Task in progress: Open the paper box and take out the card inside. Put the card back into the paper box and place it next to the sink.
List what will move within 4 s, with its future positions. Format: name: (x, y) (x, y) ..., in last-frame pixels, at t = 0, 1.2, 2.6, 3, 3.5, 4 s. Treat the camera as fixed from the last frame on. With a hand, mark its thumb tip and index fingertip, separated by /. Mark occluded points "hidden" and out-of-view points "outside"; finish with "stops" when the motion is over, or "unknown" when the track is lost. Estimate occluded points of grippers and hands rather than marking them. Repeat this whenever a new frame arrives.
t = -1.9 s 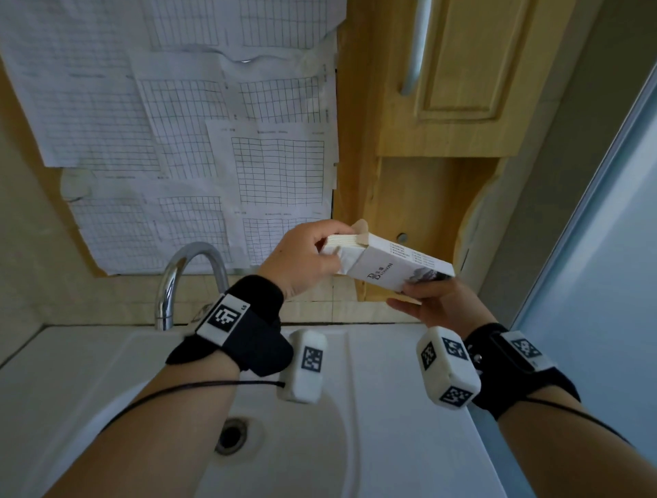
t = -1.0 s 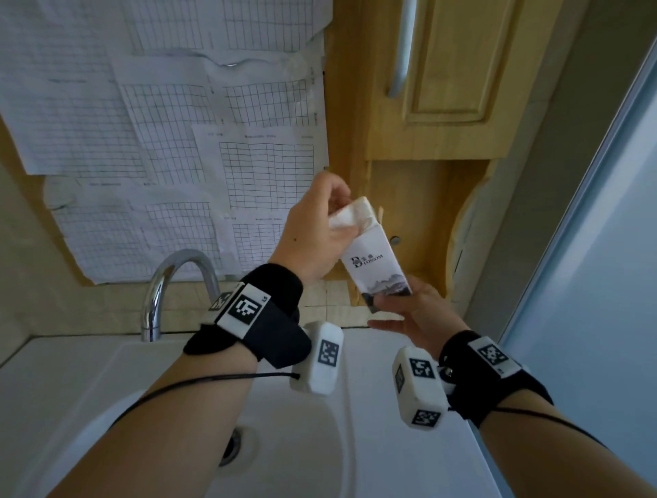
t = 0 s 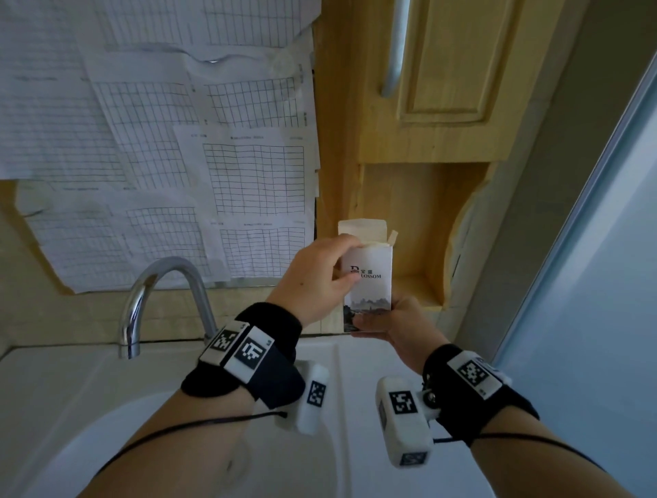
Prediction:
white paper box with landscape print: (368, 287) (356, 295) (350, 277) (351, 301) (354, 303) (341, 289)
left hand: (362, 270)/(364, 244) (356, 271)/(344, 235) (384, 279)/(347, 224) (350, 267)/(355, 245) (348, 268)/(351, 247) (347, 251)/(353, 235)
right hand: (352, 321)/(349, 298) (368, 260)/(377, 254) (359, 260)/(361, 240) (368, 264)/(366, 251) (368, 263)/(371, 255) (370, 263)/(377, 258)

